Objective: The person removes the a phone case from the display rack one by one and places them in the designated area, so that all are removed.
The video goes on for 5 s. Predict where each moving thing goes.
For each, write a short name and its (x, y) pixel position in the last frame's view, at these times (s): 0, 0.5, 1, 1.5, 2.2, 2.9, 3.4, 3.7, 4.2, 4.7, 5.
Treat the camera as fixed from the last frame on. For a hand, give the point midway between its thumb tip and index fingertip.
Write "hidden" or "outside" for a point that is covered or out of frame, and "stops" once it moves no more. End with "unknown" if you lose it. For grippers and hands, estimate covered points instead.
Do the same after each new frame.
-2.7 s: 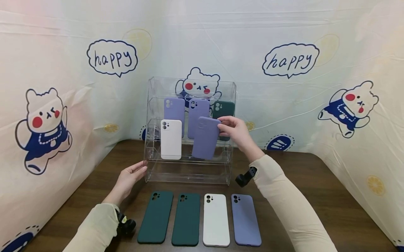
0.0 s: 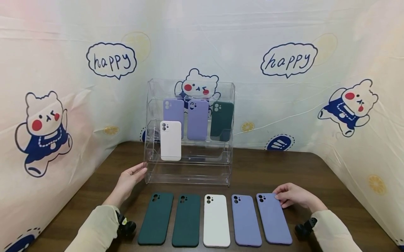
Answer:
right hand: (269, 198) (268, 198) (268, 196) (263, 175) (239, 148) (207, 131) (188, 122) (179, 123) (172, 126) (170, 128) (170, 129)

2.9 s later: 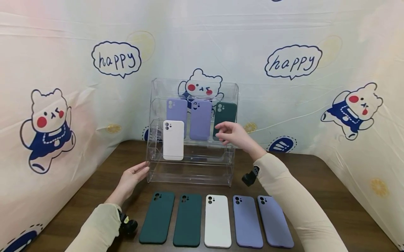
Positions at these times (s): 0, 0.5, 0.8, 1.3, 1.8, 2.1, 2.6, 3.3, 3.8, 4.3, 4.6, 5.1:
white phone case: (174, 140) (174, 140) (174, 140) (174, 140) (172, 141) (172, 142) (172, 138) (188, 143) (209, 152) (238, 160) (257, 167) (283, 186)
right hand: (210, 132) (191, 122) (182, 123) (175, 126) (173, 127) (173, 129) (174, 125) (193, 128) (215, 136) (243, 143) (262, 150) (285, 169)

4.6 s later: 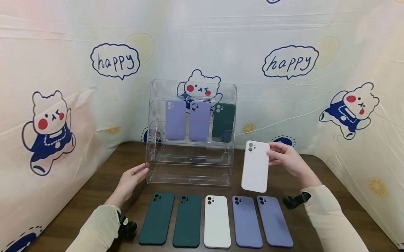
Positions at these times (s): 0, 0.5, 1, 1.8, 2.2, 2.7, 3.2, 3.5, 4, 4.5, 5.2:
white phone case: (256, 167) (280, 186) (297, 208) (300, 221) (300, 221) stops
right hand: (260, 150) (283, 168) (296, 190) (295, 202) (295, 202) (296, 196) (290, 168) (282, 148) (258, 124) (241, 108) (230, 106)

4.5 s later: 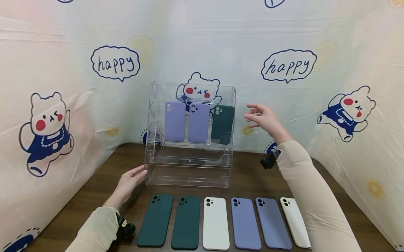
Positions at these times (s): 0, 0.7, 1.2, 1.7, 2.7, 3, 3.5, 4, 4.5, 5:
dark green phone case: (222, 125) (222, 125) (222, 125) (220, 125) (227, 113) (234, 114) (252, 132) (258, 153) (252, 172) (254, 175)
right hand: (240, 110) (229, 108) (226, 110) (224, 114) (232, 108) (239, 109) (257, 125) (261, 146) (254, 165) (255, 169)

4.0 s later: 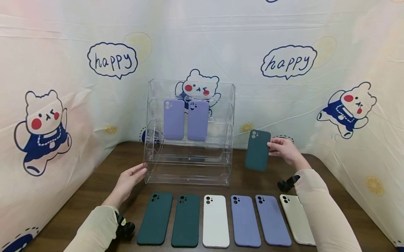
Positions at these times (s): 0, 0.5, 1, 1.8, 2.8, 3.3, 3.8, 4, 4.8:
dark green phone case: (258, 150) (252, 170) (253, 174) stops
right hand: (261, 144) (253, 162) (254, 167) (256, 170) (255, 157) (248, 131) (227, 118) (219, 116) (201, 117)

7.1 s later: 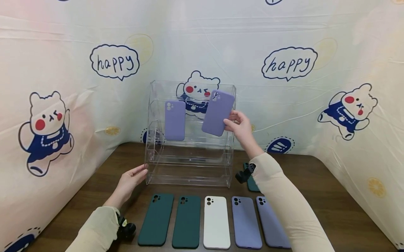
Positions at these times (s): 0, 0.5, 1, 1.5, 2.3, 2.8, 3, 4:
purple phone case: (218, 113) (234, 116) (252, 119) (266, 131) (279, 157) (279, 171) (278, 174) (277, 178)
right hand: (220, 117) (236, 119) (253, 123) (268, 134) (282, 158) (279, 172) (280, 175) (279, 180)

